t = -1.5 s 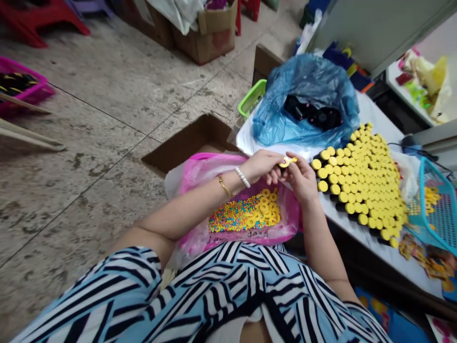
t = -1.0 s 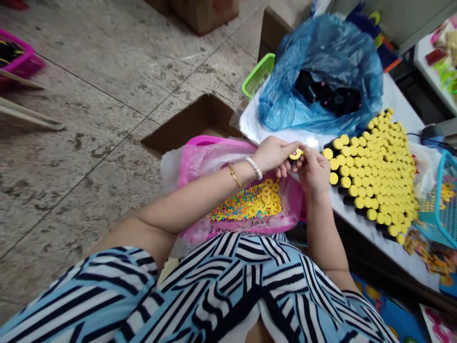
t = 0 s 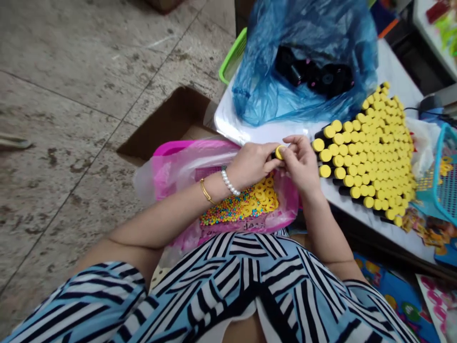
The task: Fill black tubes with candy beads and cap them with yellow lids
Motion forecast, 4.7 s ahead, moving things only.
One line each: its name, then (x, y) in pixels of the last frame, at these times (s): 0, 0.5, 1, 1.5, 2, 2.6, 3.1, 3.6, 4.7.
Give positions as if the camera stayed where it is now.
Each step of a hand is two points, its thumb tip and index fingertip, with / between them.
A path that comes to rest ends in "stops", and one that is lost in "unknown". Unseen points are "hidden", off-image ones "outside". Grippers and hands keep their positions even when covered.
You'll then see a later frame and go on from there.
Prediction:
black tube: (274, 154) (297, 157) (297, 157) (297, 157) (297, 157) (297, 157) hidden hidden hidden
yellow lid: (280, 152) (308, 153) stops
black tube: hidden hidden hidden hidden (296, 113) (271, 151) (265, 149) (263, 151) (263, 177)
yellow lid: hidden hidden hidden hidden (262, 215) (278, 173) (272, 147) (272, 150) (288, 164)
left hand: (280, 161)/(281, 160) (291, 162)/(296, 148) (278, 139)/(279, 134) (299, 81)/(299, 86) (294, 126)/(299, 109) (273, 160)/(277, 149) (273, 159)/(276, 151) (273, 159)/(277, 152) (263, 185)/(268, 172)
right hand: (281, 147)/(285, 141) (284, 197)/(281, 194) (252, 200)/(251, 195) (255, 204)/(253, 195) (264, 218)/(261, 201) (278, 178)/(272, 172) (273, 151)/(276, 140) (276, 147)/(277, 144) (291, 167)/(289, 158)

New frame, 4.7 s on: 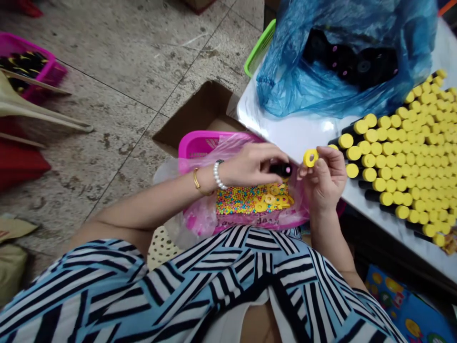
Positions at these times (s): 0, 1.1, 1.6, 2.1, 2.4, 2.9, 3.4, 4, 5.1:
black tube: (281, 170) (256, 197) (293, 140) (289, 133) (292, 137) (290, 138) (292, 139) (293, 146) (294, 147)
yellow lid: (311, 158) (292, 180) (305, 159) (299, 134) (299, 131) (299, 136) (300, 136) (300, 142) (297, 139)
left hand: (281, 179)/(287, 165) (252, 193)/(264, 195) (290, 155)/(297, 138) (291, 142)/(300, 134) (302, 136)/(303, 145) (292, 146)/(301, 146) (293, 146)/(296, 148) (309, 128)/(309, 143) (306, 137)/(297, 148)
right hand: (315, 161)/(313, 151) (296, 178)/(297, 172) (310, 159)/(311, 152) (304, 131)/(305, 128) (305, 127)/(305, 128) (308, 128)/(307, 131) (299, 133)/(306, 132) (299, 133)/(304, 133) (299, 135)/(296, 134)

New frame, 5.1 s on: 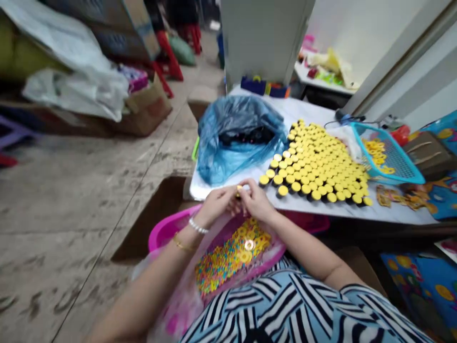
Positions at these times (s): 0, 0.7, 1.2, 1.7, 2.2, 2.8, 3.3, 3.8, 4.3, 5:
black tube: (239, 196) (250, 185) (255, 183) (264, 176) (264, 176) hidden hidden hidden hidden hidden
yellow lid: (239, 191) (246, 181) (256, 177) (265, 171) (265, 171) hidden hidden hidden hidden hidden
blue plastic bag of black tubes: (240, 136) (240, 136) (240, 136) (240, 136) (232, 136) (239, 132) (239, 132) (232, 131) (228, 130) (227, 129)
left hand: (244, 187)/(245, 195) (247, 188)/(242, 197) (260, 189)/(253, 167) (261, 180)/(261, 161) (276, 192)/(262, 154) (281, 187)/(266, 153) (274, 160)/(266, 144) (265, 147)/(260, 147) (269, 168)/(256, 140) (280, 145)/(281, 144)
right hand: (239, 187)/(239, 187) (245, 193)/(238, 180) (281, 223)/(278, 209) (289, 131)/(290, 103) (253, 130)/(263, 110) (301, 156)/(311, 136) (277, 204)/(286, 174) (292, 196)/(298, 173) (294, 193)/(303, 169) (283, 160)/(295, 150)

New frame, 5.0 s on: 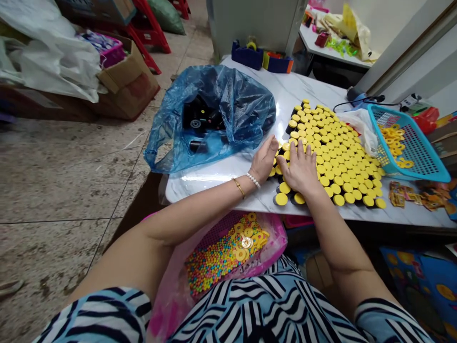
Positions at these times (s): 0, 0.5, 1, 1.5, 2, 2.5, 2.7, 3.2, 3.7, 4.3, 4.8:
blue plastic bag of black tubes: (211, 117) (211, 117) (211, 117) (214, 118) (213, 117) (216, 114) (216, 113) (215, 111) (217, 107) (220, 101) (220, 101)
right hand: (278, 156)/(293, 142) (274, 153)/(293, 139) (259, 232)/(251, 194) (235, 212)/(233, 180) (235, 191)/(238, 168) (236, 181)/(239, 160) (238, 178)/(239, 159) (241, 175)/(241, 157) (243, 175)/(242, 163) (248, 167)/(244, 161) (250, 158)/(246, 159)

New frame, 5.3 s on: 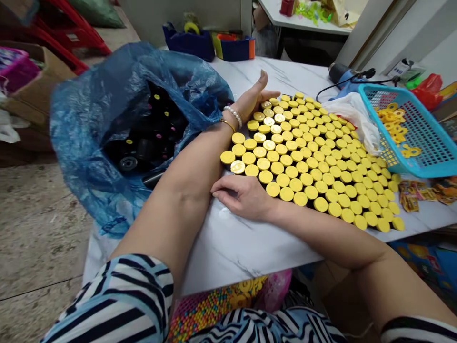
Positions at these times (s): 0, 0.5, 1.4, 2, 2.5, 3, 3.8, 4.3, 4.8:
blue plastic bag of black tubes: (138, 131) (138, 131) (128, 128) (167, 140) stops
cluster of yellow-capped black tubes: (316, 162) (315, 160) (326, 161) (317, 160) (291, 199) stops
pink plastic-lined basket of candy beads and lids: (228, 303) (228, 303) (228, 303) (228, 303) (228, 303) (228, 303) (206, 303) outside (190, 338)
left hand: (262, 66)/(285, 97) (271, 75)/(285, 99) (266, 57)/(272, 74) (274, 132)/(272, 112) outside/(42, 339) (165, 219)/(168, 206) outside outside outside
right hand: (217, 192)/(213, 196) (221, 184)/(216, 183) (235, 172)/(254, 138) (221, 194)/(231, 158) unknown

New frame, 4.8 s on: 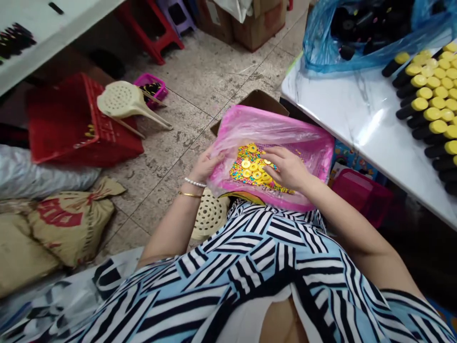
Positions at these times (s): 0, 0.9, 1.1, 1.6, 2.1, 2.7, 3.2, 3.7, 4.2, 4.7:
pink plastic-lined basket of candy beads and lids: (270, 157) (270, 153) (268, 151) (267, 148) (287, 154) (302, 165) (296, 163) stops
left hand: (227, 155)/(227, 143) (237, 150)/(238, 142) (233, 151)/(234, 145) (232, 149)/(233, 145) (253, 151)/(254, 147) (266, 163)/(263, 152) (281, 178)/(287, 162) (295, 187)/(301, 182) (300, 183)/(304, 179) (292, 169)/(294, 167)
right hand: (264, 168)/(258, 157) (276, 167)/(278, 151) (273, 182)/(271, 173) (280, 182)/(279, 178) (289, 179)/(292, 185) (315, 171)/(316, 162) (301, 184)/(310, 171) (298, 191)/(299, 177) (294, 190)/(297, 177) (308, 184)/(306, 178)

